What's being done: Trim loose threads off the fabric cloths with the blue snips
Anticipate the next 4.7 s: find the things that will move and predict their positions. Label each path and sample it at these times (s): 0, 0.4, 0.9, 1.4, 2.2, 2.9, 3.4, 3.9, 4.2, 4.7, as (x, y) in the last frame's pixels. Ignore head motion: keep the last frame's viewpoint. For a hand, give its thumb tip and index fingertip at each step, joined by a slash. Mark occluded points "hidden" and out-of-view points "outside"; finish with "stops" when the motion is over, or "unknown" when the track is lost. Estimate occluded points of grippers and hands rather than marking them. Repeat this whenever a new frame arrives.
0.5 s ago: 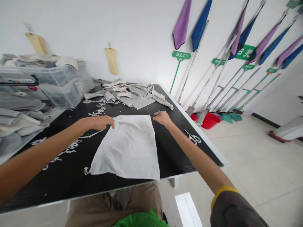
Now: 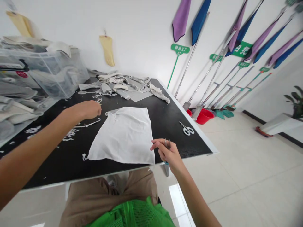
blue thread snips: (167, 154) (164, 191) (146, 190) (140, 185) (146, 179) (149, 176) stops
left hand: (101, 115)/(101, 118) (131, 178)/(142, 161) (138, 206)/(143, 184) (139, 187)/(144, 185) (142, 180)/(146, 189) (148, 173)/(148, 182) (150, 171)/(150, 180) (153, 170)/(153, 180) stops
right hand: (157, 142)/(153, 143) (169, 171)/(158, 170) (142, 190)/(139, 174) (151, 172)/(152, 169) (154, 174)/(150, 176) (156, 175)/(151, 177) (155, 176)/(149, 176) (154, 175)/(149, 176) (153, 176)/(149, 177) (154, 176)/(150, 180)

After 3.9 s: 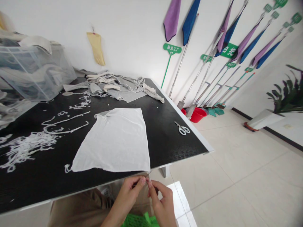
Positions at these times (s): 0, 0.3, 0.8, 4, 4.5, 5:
white cloth: (117, 142) (118, 142) (118, 142) (107, 144) (118, 142) (113, 142)
blue thread snips: (145, 180) (145, 180) (145, 181) hidden outside outside
right hand: (149, 183)/(145, 183) (149, 184)/(144, 185) (150, 183)/(145, 188) (122, 179)/(120, 178) (58, 180)/(63, 168) (59, 167)/(56, 170)

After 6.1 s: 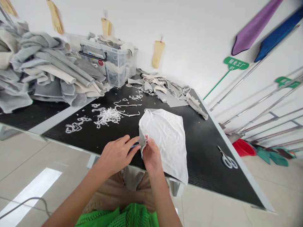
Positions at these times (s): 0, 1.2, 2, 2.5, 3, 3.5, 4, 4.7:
white cloth: (167, 140) (166, 139) (166, 139) (166, 139) (166, 138) (166, 136) (163, 135) (163, 134)
blue thread snips: (138, 144) (144, 142) (142, 143) (141, 145) (141, 144) (143, 144) (138, 144) (147, 143)
left hand: (138, 147)/(139, 138) (143, 145)/(142, 142) (140, 145)/(140, 143) (139, 147)/(139, 144) (139, 147)/(139, 143) (141, 147)/(142, 141) (139, 147)/(139, 141) (146, 145)/(143, 143)
right hand: (148, 139)/(147, 137) (150, 140)/(151, 137) (152, 139)/(150, 137) (147, 139)/(151, 138) (150, 140)/(153, 139) (153, 141)/(157, 141) stops

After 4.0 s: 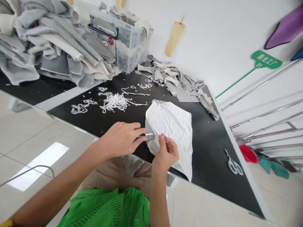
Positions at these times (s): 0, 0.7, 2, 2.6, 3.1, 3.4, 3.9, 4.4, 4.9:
white cloth: (172, 130) (173, 129) (161, 137) (161, 137) (164, 135) (163, 134) (167, 137) stops
blue thread snips: (145, 136) (154, 136) (85, 165) hidden hidden hidden (161, 104) (167, 109) (169, 111)
left hand: (146, 139)/(146, 133) (154, 138)/(150, 136) (88, 166)/(95, 155) unknown
right hand: (162, 137)/(166, 138) (162, 135)/(166, 137) (127, 91)/(130, 91) (128, 73)/(124, 73) (167, 106)/(169, 101) (159, 106)/(158, 108) (172, 108)/(167, 111) (174, 112)/(169, 114) (176, 112)/(171, 114)

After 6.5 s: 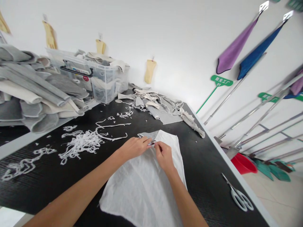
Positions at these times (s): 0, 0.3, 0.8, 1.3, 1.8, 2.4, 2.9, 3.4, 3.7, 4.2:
white cloth: (145, 180) (145, 180) (145, 180) (145, 179) (145, 178) (147, 176) (151, 174) stops
blue thread snips: (151, 143) (152, 143) (151, 142) (150, 144) (147, 140) (121, 139) (87, 193) (89, 195) stops
left hand: (151, 147)/(151, 140) (150, 146)/(150, 142) (149, 146)/(148, 143) (148, 146)/(148, 142) (146, 143)/(146, 137) (124, 142)/(125, 135) (90, 195)/(98, 181) (90, 198)/(99, 182) stops
right hand: (157, 144)/(154, 149) (156, 144)/(154, 150) (156, 144)/(154, 151) (156, 144)/(155, 151) (159, 142)/(157, 149) (163, 136)/(159, 140) (109, 133)/(108, 137) (85, 138)/(80, 133) (94, 129)/(79, 131) (143, 143)/(138, 142)

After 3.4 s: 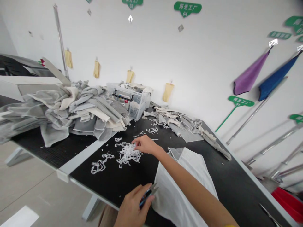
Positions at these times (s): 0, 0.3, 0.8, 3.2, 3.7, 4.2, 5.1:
white cloth: (186, 188) (186, 188) (186, 188) (186, 188) (185, 188) (195, 194) (213, 187)
blue thread snips: (148, 194) (148, 194) (148, 194) hidden hidden (202, 166) (218, 157)
right hand: (135, 149)/(132, 145) (143, 143)/(133, 143) (183, 158)/(178, 157) (205, 157)/(202, 153) (206, 155)/(204, 155) (213, 157)/(209, 157) (231, 162)/(228, 162)

